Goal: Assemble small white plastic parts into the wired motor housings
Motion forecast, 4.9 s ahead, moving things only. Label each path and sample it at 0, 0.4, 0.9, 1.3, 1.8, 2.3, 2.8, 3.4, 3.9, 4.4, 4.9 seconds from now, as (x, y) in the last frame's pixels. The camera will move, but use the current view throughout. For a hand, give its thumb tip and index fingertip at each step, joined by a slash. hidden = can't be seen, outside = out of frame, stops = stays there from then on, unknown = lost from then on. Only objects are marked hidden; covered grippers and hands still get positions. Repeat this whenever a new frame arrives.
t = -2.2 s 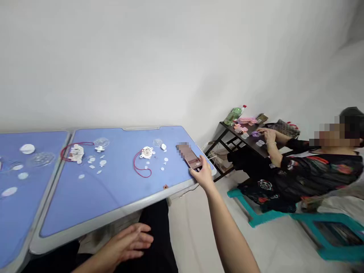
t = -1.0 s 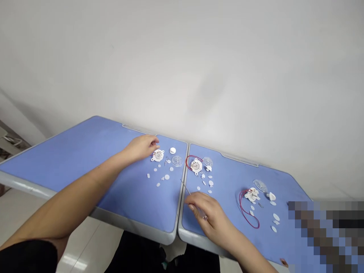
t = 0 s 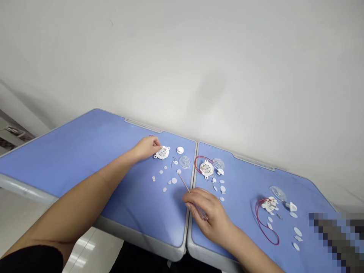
white motor housing with red wires: (163, 152) (174, 148) (187, 171) (195, 175) (196, 175) (194, 174) (189, 173) (164, 132) (164, 131) (163, 130) (174, 145)
screwdriver with clear and red handle: (191, 194) (198, 185) (204, 171) (211, 178) (214, 181) (212, 178) (208, 179) (196, 171) (163, 165) (162, 164) (207, 167)
small white plastic block: (154, 179) (154, 179) (154, 179) (154, 179) (154, 179) (154, 179) (154, 179) (154, 179) (154, 179) (155, 178) (192, 175)
left hand: (164, 149)/(159, 148) (173, 143)/(165, 146) (188, 162)/(180, 165) (195, 178)/(197, 163) (193, 172)/(206, 171) (199, 193)/(198, 165) (197, 183)/(193, 163) (171, 139)/(168, 126) (168, 140)/(165, 123) (168, 139)/(164, 124) (180, 152)/(175, 137)
right hand: (190, 203)/(183, 205) (193, 188)/(187, 183) (187, 182)/(193, 161) (197, 185)/(199, 166) (199, 184)/(201, 167) (196, 184)/(201, 167) (195, 185)/(199, 168) (194, 184)/(185, 181) (157, 181)/(153, 175) (157, 179)/(153, 176) (193, 178)/(190, 174)

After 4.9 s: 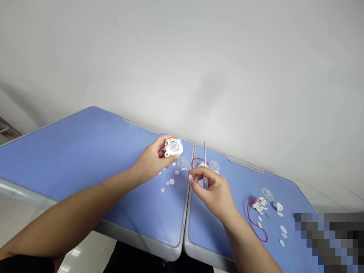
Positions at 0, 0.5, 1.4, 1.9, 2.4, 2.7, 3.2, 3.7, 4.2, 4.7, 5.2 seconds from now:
white motor housing with red wires: (174, 147) (176, 149) (181, 158) (184, 168) (185, 169) stops
screwdriver with clear and red handle: (205, 169) (204, 184) (199, 200) stops
small white plastic block: (191, 177) (194, 197) (209, 186) (191, 171) (187, 171) (187, 171) (181, 173) (180, 175) stops
left hand: (181, 155)/(176, 140) (184, 158)/(178, 143) (188, 168)/(182, 151) (194, 177)/(188, 161) (190, 181)/(190, 162) (192, 179)/(188, 161) (193, 181)/(189, 164) (193, 181)/(187, 168) (194, 181)/(187, 167) (192, 180)/(188, 165) (191, 181)/(190, 164)
right hand: (192, 180)/(189, 176) (194, 200)/(191, 196) (206, 189)/(204, 186) (189, 173)/(187, 170) (185, 174)/(184, 171) (186, 174)/(185, 171) (188, 173)/(187, 168) (187, 174)/(188, 169) (187, 173)/(188, 169) (186, 175)/(186, 171) (184, 177)/(183, 171)

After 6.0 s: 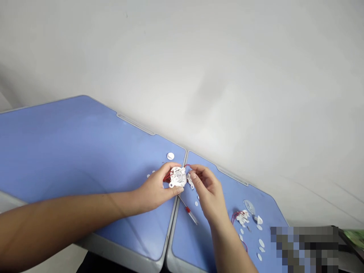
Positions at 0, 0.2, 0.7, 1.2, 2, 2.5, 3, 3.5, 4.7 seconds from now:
white motor housing with red wires: (178, 177) (177, 175) (181, 177) (180, 176) (180, 176) (180, 176) (180, 176) (180, 175) (166, 149)
left hand: (182, 187)/(182, 168) (184, 185)/(182, 168) (179, 167)/(185, 169) (179, 170)/(183, 165) (180, 172)/(184, 165) (181, 171)/(184, 165) (181, 171)/(183, 165) (180, 170)/(183, 165) (161, 145)/(167, 140)
right hand: (191, 174)/(188, 169) (188, 175)/(183, 171) (189, 174)/(185, 172) (188, 182)/(189, 176) (185, 185)/(186, 179) (186, 185)/(181, 181) (186, 185)/(181, 178) (182, 184)/(180, 178) (170, 184)/(167, 186)

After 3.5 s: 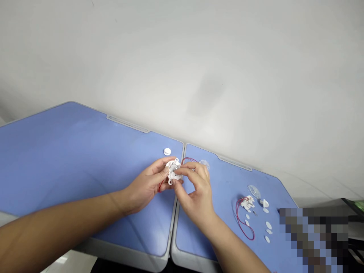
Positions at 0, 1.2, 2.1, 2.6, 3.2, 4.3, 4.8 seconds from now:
white motor housing with red wires: (173, 171) (156, 145) (145, 153) (147, 156) (149, 159) stops
small white plastic gear: hidden (146, 176) (146, 172) (152, 162) (152, 161) (152, 168) (153, 168)
left hand: (173, 166)/(177, 159) (150, 142)/(156, 136) (140, 151)/(147, 143) (144, 152)/(149, 147) (146, 154)/(152, 150) stops
right hand: (177, 179)/(174, 174) (168, 180)/(164, 182) (151, 175)/(148, 177) (160, 161)/(157, 165) (159, 158)/(158, 162) (162, 167)/(158, 170) (162, 168)/(158, 171)

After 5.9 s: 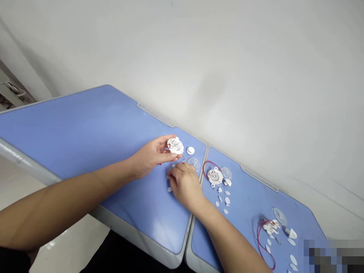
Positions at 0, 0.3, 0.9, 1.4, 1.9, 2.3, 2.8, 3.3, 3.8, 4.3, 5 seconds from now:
white motor housing with red wires: (175, 146) (176, 147) (182, 158) (179, 156) (173, 146) (173, 146) (176, 150) (179, 162) stops
small white plastic block: hidden hidden (181, 163) (191, 160) (163, 171) stops
small white plastic gear: (168, 177) (169, 176) (169, 176) (169, 176) (169, 175) (169, 175) (185, 163) (182, 165) (180, 167) (181, 166) (184, 166)
left hand: (180, 155)/(179, 138) (181, 158)/(181, 140) (183, 175)/(187, 150) (182, 170)/(182, 148) (178, 158)/(176, 139) (179, 158)/(175, 140) (180, 164)/(178, 144) (183, 178)/(183, 154) stops
right hand: (173, 176)/(168, 179) (180, 172)/(176, 174) (182, 167)/(182, 164) (191, 163)/(191, 162) (164, 174)/(163, 171) (173, 175)/(171, 175) (186, 164)/(184, 168) (186, 166)/(183, 169) (184, 169)/(181, 171) (185, 166)/(183, 170) (188, 167)/(185, 171)

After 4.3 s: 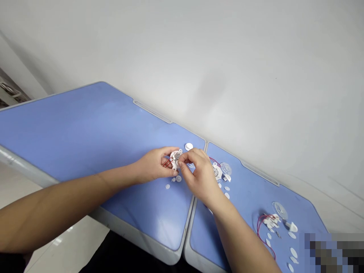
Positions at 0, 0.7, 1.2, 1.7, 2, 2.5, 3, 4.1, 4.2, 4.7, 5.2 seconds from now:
white motor housing with red wires: (176, 159) (177, 159) (177, 159) (178, 161) (178, 161) (178, 161) (178, 160) (171, 143) (171, 143) (172, 145) (177, 157)
small white plastic block: (160, 169) (160, 169) (160, 169) (160, 169) (160, 169) (160, 169) (160, 169) (160, 169) (161, 169) (166, 174) (177, 160)
left hand: (180, 175)/(182, 152) (181, 174)/(182, 151) (181, 175)/(184, 154) (181, 177)/(186, 158) (181, 177)/(187, 159) (181, 177)/(186, 159) (180, 176)/(185, 159) (173, 157)/(174, 135) (173, 158)/(175, 136) (174, 158)/(176, 138) (180, 172)/(184, 151)
right hand: (182, 163)/(180, 166) (185, 164)/(182, 167) (185, 163)/(183, 167) (185, 162)/(185, 166) (184, 162)/(184, 166) (185, 162)/(185, 166) (184, 166)/(181, 168) (164, 172)/(161, 167) (163, 172)/(159, 167) (169, 175)/(167, 173) (178, 162)/(180, 160)

